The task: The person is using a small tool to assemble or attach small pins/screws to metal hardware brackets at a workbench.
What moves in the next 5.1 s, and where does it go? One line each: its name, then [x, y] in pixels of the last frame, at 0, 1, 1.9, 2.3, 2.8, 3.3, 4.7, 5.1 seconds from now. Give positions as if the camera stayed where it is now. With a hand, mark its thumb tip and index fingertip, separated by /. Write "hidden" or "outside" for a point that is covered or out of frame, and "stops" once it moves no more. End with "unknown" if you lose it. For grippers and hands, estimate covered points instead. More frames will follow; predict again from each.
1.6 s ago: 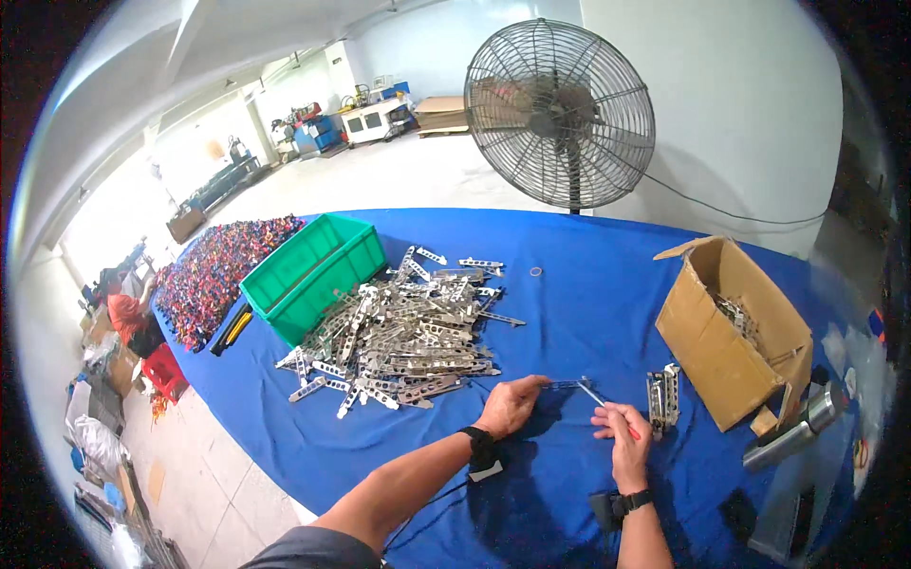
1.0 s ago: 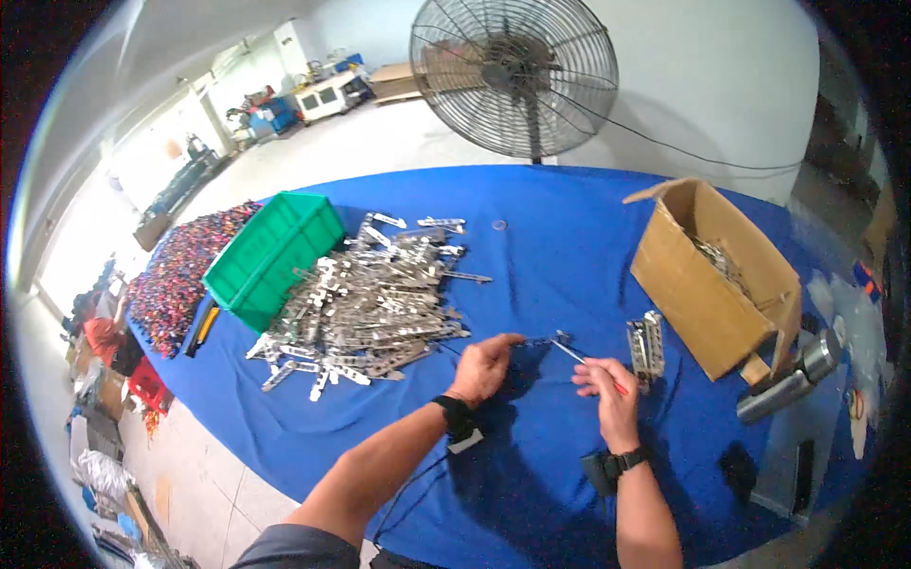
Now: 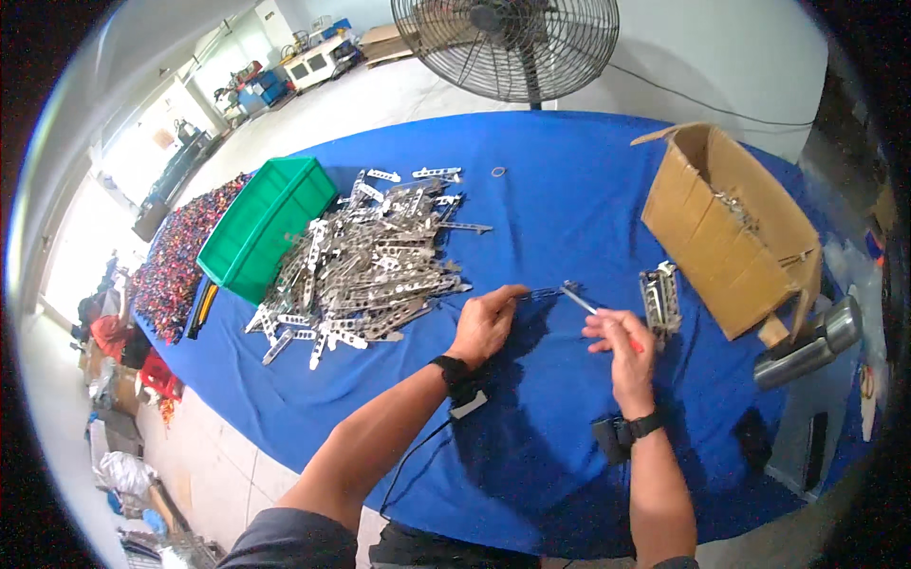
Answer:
thin metal tool with red handle: [602, 319] [600, 317] [596, 318] [588, 321] stops
right hand: [610, 318]/[595, 314] [606, 318]/[592, 317] [601, 319]/[588, 316] [593, 321]/[580, 319] stops

